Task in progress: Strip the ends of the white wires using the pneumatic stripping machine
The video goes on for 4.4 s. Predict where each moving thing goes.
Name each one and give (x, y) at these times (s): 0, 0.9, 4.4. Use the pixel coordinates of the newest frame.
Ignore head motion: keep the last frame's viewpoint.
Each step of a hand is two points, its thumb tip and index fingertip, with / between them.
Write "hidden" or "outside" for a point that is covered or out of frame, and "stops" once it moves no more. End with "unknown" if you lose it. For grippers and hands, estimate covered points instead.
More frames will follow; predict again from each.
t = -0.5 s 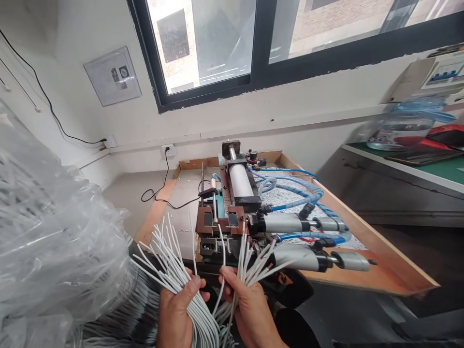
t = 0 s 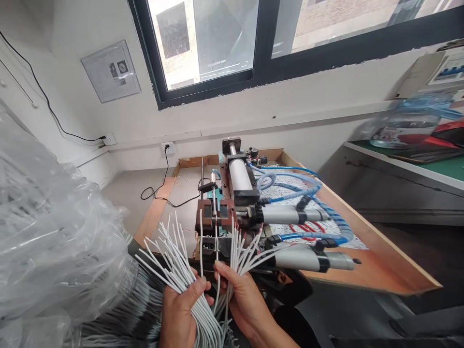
bundle of unstripped white wires: (184, 280) (187, 287) (204, 295)
bunch of stripped white wires: (241, 263) (248, 271) hidden
left hand: (203, 277)/(196, 273) (206, 282)/(201, 280) (246, 315)/(233, 302)
right hand: (217, 260)/(220, 270) (223, 268)/(225, 281) outside

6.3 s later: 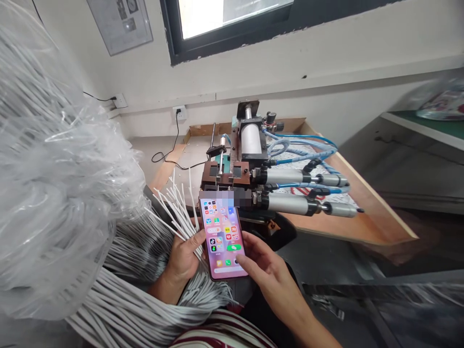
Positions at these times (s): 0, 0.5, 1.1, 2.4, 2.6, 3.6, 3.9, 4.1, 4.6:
right hand: (239, 253)/(235, 234) (236, 244)/(234, 226) (234, 246)/(234, 227) (230, 251)/(223, 228) (231, 250)/(224, 228) (242, 239)/(217, 240) (242, 237)/(216, 240) (241, 237)/(218, 238) (236, 245)/(237, 224)

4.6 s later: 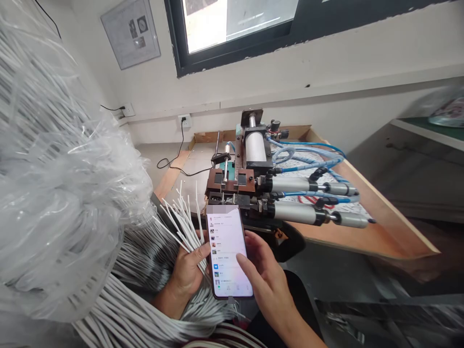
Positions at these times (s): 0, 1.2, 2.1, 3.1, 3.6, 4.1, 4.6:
right hand: (242, 254)/(244, 232) (224, 257)/(221, 234) (228, 263)/(226, 236) (252, 279)/(244, 256) (243, 283)/(236, 256) stops

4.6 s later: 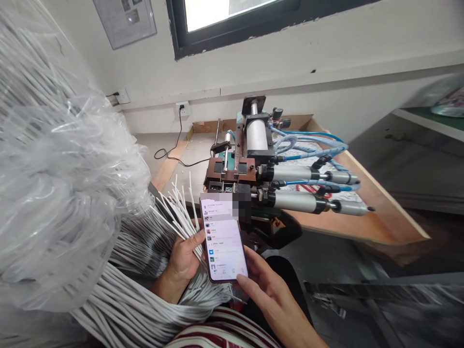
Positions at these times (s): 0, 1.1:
left hand: (206, 231)/(208, 224) (205, 231)/(204, 215)
right hand: (241, 271)/(235, 246) (231, 268)/(231, 241)

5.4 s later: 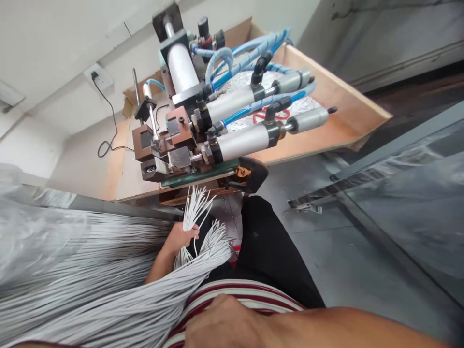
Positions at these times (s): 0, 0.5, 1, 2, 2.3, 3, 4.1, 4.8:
bundle of unstripped white wires: (193, 213) hidden hidden (117, 238) (119, 241) (118, 247) (116, 254) (106, 256)
smartphone in orange case: hidden hidden (249, 261) (173, 248) (177, 252) (185, 254) (190, 251) (182, 252)

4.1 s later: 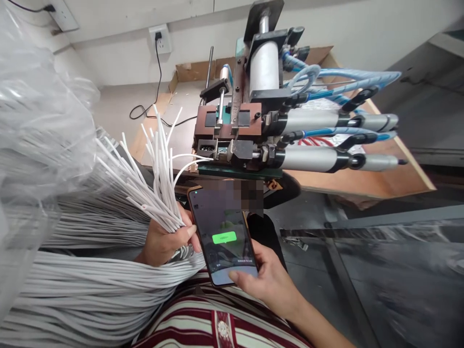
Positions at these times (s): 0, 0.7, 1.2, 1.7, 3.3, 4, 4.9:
smartphone in orange case: (222, 232) (219, 230) (222, 228) (230, 231) hidden outside outside
left hand: (194, 227)/(190, 225) (194, 224)/(188, 223) (198, 224)/(190, 222) (208, 227)/(201, 228) unknown
right hand: (231, 272)/(222, 251) (238, 284)/(221, 245) (257, 280)/(238, 238) (267, 288)/(246, 247) outside outside outside

